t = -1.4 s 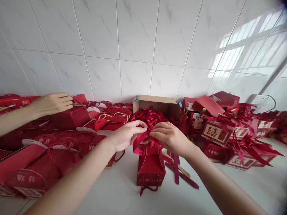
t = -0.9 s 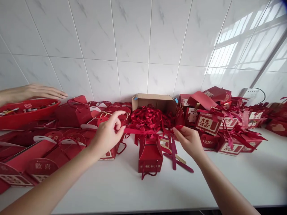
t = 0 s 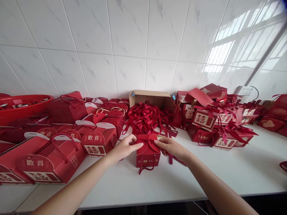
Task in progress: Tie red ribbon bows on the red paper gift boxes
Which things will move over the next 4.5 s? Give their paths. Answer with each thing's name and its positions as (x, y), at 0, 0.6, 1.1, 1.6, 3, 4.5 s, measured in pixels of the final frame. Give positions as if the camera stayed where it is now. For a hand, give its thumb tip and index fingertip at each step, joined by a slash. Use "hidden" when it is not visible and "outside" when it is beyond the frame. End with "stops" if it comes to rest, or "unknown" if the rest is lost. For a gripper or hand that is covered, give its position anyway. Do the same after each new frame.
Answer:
red hexagonal paper gift box: (148, 152) (148, 151) (147, 153) (148, 153) (144, 156) (143, 163)
red satin ribbon: (148, 140) (148, 143) (154, 136) (149, 137) (145, 139) (146, 146)
left hand: (143, 143)/(137, 145) (143, 145)/(126, 146) (154, 140)/(150, 135) (143, 137)/(141, 133) (145, 141)/(144, 142) (143, 145)/(143, 146)
right hand: (154, 140)/(161, 150) (162, 143)/(169, 150) (161, 136)/(158, 136) (152, 137)/(154, 143) (146, 137)/(152, 136) (154, 146)/(149, 143)

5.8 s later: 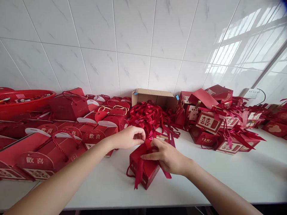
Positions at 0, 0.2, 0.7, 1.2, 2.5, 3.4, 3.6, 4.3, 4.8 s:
red hexagonal paper gift box: (145, 165) (145, 166) (145, 166) (145, 167) (148, 166) (151, 166) (149, 167) (219, 151) (216, 147)
red satin ribbon: (145, 150) (146, 150) (147, 149) (147, 149) (152, 148) (154, 149) (151, 155) (229, 142) (219, 137)
left hand: (143, 143)/(144, 144) (145, 144)/(143, 145) (149, 146)/(145, 149) (148, 147)/(141, 147) (153, 144)/(139, 150) (154, 145)/(142, 150) (149, 138)/(147, 141) (143, 135)/(142, 136) (130, 139)/(125, 131)

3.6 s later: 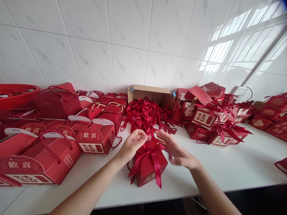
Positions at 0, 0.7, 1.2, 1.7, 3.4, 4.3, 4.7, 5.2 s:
red hexagonal paper gift box: (149, 164) (215, 145) (215, 142) stops
red satin ribbon: (150, 152) (223, 137) (218, 133) stops
red paper gift box with rope handles: (96, 138) (96, 138) (96, 138) (112, 143) (139, 160) (146, 156) (147, 157) (142, 158)
red satin ribbon: hidden hidden hidden hidden (187, 140) (172, 145) (173, 147) (159, 125)
left hand: (148, 135)/(146, 139) (142, 132)/(140, 133) (128, 137)/(124, 129) (112, 149)/(114, 140) (139, 174)/(143, 163) (143, 152)/(145, 145) (141, 146)/(144, 151) (133, 158)/(128, 150)
right hand: (166, 164)/(158, 134) (222, 152)/(235, 134) (246, 152)/(284, 139) (177, 162)/(164, 154) (165, 128)/(165, 135) (154, 140)/(160, 147) (152, 140)/(152, 145) (164, 122)/(164, 128)

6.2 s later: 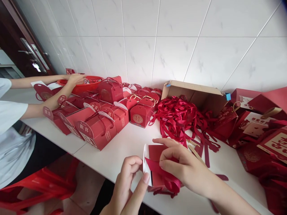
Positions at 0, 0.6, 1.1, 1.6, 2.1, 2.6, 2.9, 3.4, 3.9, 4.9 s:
red paper gift box with rope handles: (159, 169) (161, 169) (166, 168) (166, 168) (166, 168) (166, 168) (159, 170) (158, 172) stops
red satin ribbon: (161, 170) (159, 169) (154, 153) (161, 153) (168, 151) (169, 152) (166, 153) (162, 156) (159, 159) (167, 131)
left hand: (147, 171)/(143, 167) (146, 147)/(144, 165) (125, 151)/(117, 158) (138, 160)/(141, 154) (122, 136)/(124, 136) (120, 116)/(126, 122) (128, 111)/(134, 112) (138, 102)/(146, 111) (153, 101)/(152, 92) (164, 117)/(165, 99)
right hand: (161, 162)/(166, 175) (156, 158)/(162, 171) (188, 160)/(183, 148) (197, 180)/(185, 158) (224, 114)/(209, 115) (217, 120)/(208, 122) (217, 123)/(206, 122) (216, 118)/(210, 114) (210, 114)/(204, 112) (179, 130)/(159, 122)

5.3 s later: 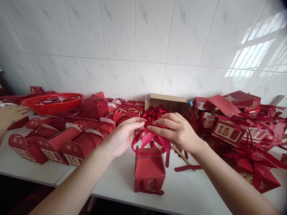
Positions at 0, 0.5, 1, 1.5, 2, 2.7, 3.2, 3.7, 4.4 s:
red satin ribbon: (150, 136) (151, 133) (149, 143) (149, 155) (150, 157) (152, 157) (154, 150) (152, 155) (157, 146)
left hand: (144, 124)/(146, 121) (144, 121)/(148, 115) (119, 140)/(127, 126) (114, 165)/(119, 155) (147, 159)/(142, 150) (145, 160)/(134, 160) (151, 148)/(153, 151) (143, 154)/(138, 161) (156, 153)/(155, 144)
right hand: (158, 130)/(148, 128) (160, 128)/(149, 124) (179, 143)/(185, 155) (186, 152)/(185, 143) (157, 153)/(163, 161) (171, 152)/(170, 156) (155, 153)/(151, 145) (153, 155)/(152, 160) (152, 154)/(160, 167)

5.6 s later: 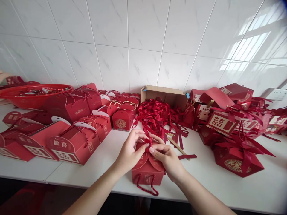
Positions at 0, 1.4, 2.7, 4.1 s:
red paper gift box with rope handles: (148, 167) (145, 170) (145, 166) (149, 173)
red satin ribbon: (148, 145) (152, 154) (153, 158) (152, 162)
left hand: (146, 143)/(144, 138) (145, 150)/(146, 153) (145, 146)/(140, 150) (146, 153)/(145, 144)
right hand: (149, 148)/(147, 154) (156, 151)/(151, 146) (158, 157)/(146, 162) (180, 152)/(162, 135)

